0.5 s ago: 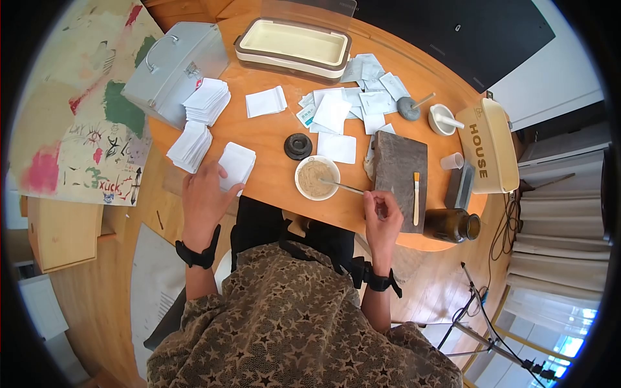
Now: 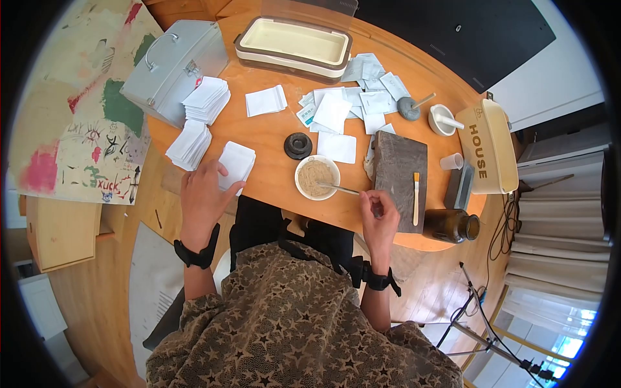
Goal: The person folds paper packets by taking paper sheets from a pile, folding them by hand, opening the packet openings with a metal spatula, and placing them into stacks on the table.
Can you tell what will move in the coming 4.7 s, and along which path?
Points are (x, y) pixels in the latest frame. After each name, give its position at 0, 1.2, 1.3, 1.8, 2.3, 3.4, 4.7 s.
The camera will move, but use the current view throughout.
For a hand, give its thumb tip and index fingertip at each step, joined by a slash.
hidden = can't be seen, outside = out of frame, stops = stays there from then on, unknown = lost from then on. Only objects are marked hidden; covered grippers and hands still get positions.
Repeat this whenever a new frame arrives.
metal spatula: (341, 188) (348, 190) (348, 190) (350, 190) (353, 189) (358, 182) (364, 179)
white paper packet: (265, 101) (265, 101) (265, 101) (272, 99) (277, 98) (320, 168) (274, 150)
left hand: (238, 186)/(221, 170) (257, 114)/(257, 94) (256, 114)/(259, 92) (258, 116)/(259, 93) (260, 114)/(263, 89) (298, 186)/(304, 150) (266, 176)/(254, 145)
right hand: (364, 194)/(366, 197) (371, 196)/(373, 202) (371, 198)/(373, 203) (373, 197)/(374, 202) (376, 197)/(376, 202) (387, 195)/(385, 202) (389, 195)/(388, 198)

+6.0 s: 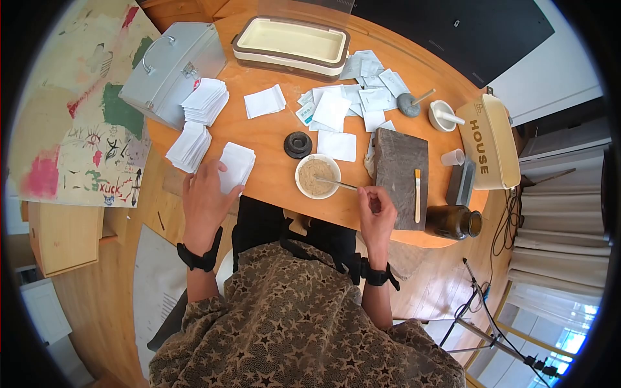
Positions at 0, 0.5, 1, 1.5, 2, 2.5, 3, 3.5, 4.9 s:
metal spatula: (339, 183) (340, 184) (344, 184) (349, 185) (352, 185) (359, 179) (357, 177) (356, 177) (337, 181)
white paper packet: (264, 102) (264, 102) (264, 102) (270, 100) (273, 98) (308, 152) (319, 169) (320, 170) (217, 160)
left hand: (236, 189)/(220, 168) (238, 169)/(225, 150) (256, 123)/(253, 104) (258, 117)/(257, 94) (258, 116)/(257, 90) (288, 169)/(293, 141) (297, 186)/(305, 157) (301, 189)/(306, 158) (224, 179)/(209, 154)
right hand: (361, 190)/(364, 194) (362, 190)/(365, 194) (368, 190)/(370, 196) (372, 194)/(374, 198) (375, 194)/(376, 199) (387, 192)/(386, 198) (386, 190)/(385, 196) (383, 190)/(382, 196) (358, 191)/(361, 195)

